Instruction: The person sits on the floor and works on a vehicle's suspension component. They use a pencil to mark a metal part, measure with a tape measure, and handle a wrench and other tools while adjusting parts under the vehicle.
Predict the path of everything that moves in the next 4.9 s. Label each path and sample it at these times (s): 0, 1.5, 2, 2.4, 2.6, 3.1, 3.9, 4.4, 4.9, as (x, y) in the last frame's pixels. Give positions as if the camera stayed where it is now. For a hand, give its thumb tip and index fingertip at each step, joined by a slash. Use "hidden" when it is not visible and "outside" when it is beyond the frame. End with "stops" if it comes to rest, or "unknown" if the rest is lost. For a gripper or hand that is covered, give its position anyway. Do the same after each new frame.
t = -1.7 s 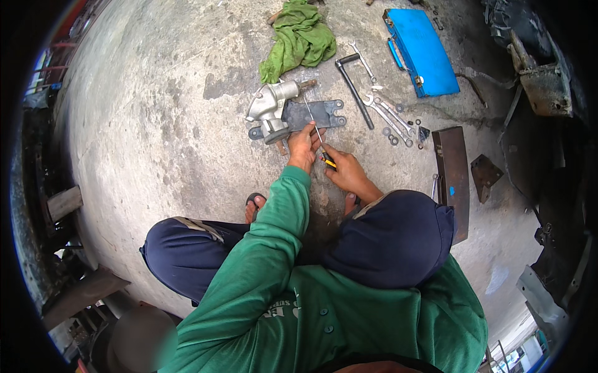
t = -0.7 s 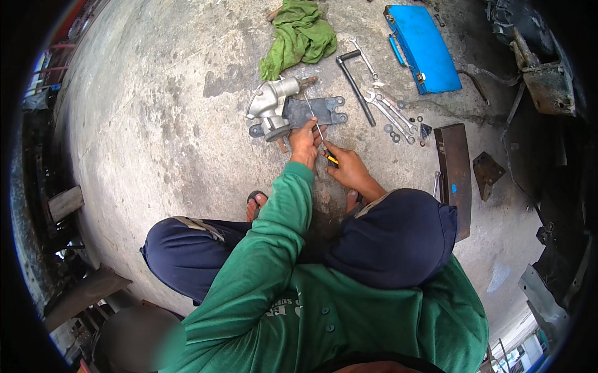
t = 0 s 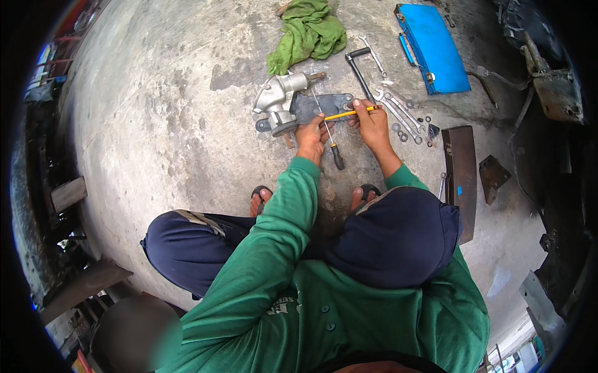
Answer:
yellow pencil: (349, 113) (339, 111) (348, 116) (362, 113) (361, 117) (360, 117) (359, 117) (360, 118) (360, 129)
right hand: (358, 99)/(351, 109) (339, 117)/(338, 108) (346, 122)/(343, 114) (359, 118)/(357, 110) (356, 121)/(355, 112) (355, 123)/(354, 114) (355, 123)/(353, 114) (357, 123)/(355, 115) (357, 122)/(360, 125)

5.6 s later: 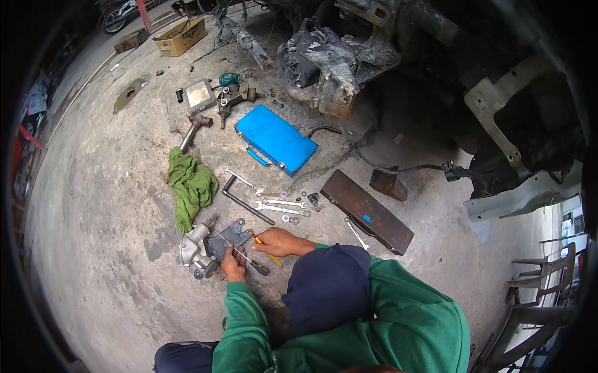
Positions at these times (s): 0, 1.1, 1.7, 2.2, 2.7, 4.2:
yellow pencil: (267, 251) (311, 231) (318, 231) stops
black-handled screwdriver: (243, 256) (210, 179) (219, 201) (235, 181) stops
teal tape measure: (229, 78) (229, 78) (229, 78) (229, 78) (233, 79) (420, 144)
left hand: (230, 244)/(233, 246) (204, 163)/(206, 164) (219, 176)/(219, 177) (221, 101)/(219, 102) (236, 85)/(225, 73) (414, 119)/(411, 110)
right hand: (252, 248)/(264, 247) (307, 237)/(310, 231) (310, 210)/(307, 198) (306, 99)/(302, 57) (295, 119)/(297, 76) (413, 143)/(417, 124)

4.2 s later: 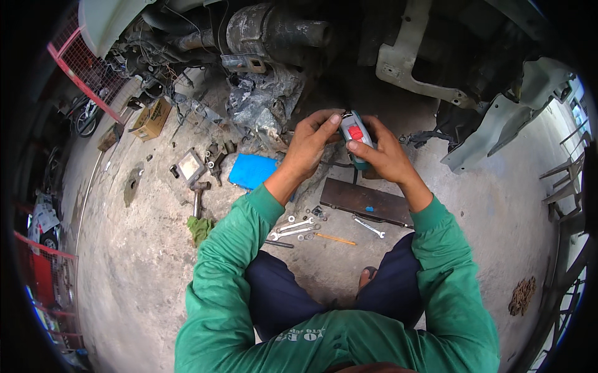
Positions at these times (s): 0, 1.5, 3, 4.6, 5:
silver gear housing with dark mounting plate: hidden hidden (248, 282) (311, 156) (348, 130)
teal tape measure: (357, 140) (402, 169) (347, 256) stops
dark flexible cable: (338, 165) (338, 165) hidden (359, 177) (361, 173)
left hand: (341, 122)/(342, 110) (347, 120)/(354, 125) (248, 281)/(236, 270) (295, 152)/(290, 154) (329, 122)/(333, 125)
right hand: (347, 145)/(355, 118) (388, 164)/(392, 144) (347, 261)/(339, 249) (346, 187)/(352, 171) (349, 139)/(374, 130)

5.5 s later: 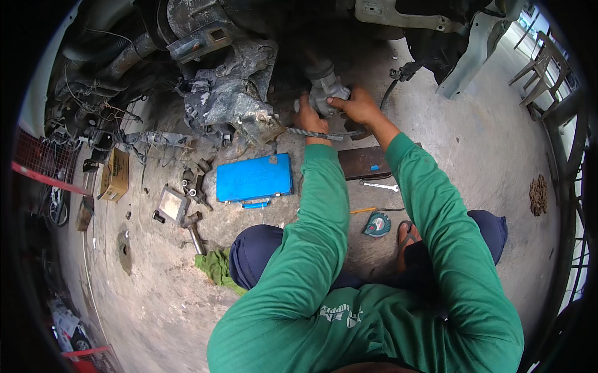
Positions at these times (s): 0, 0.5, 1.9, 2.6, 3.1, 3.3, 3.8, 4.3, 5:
silver gear housing with dark mounting plate: (325, 92) (319, 103) (345, 101) (336, 100) (330, 100) (318, 101) stops
left hand: (303, 90)/(304, 93) (297, 100)/(283, 108) (315, 98)/(308, 99) (310, 90)/(308, 90) (306, 97)/(293, 99) (296, 100)/(282, 106) (301, 99)/(291, 98) (293, 101)/(284, 102) (295, 97)/(287, 100)
right hand: (326, 101)/(341, 94) (357, 127)/(359, 105) (412, 162)/(401, 139) (401, 165)/(396, 143) (396, 170)/(392, 149) stops

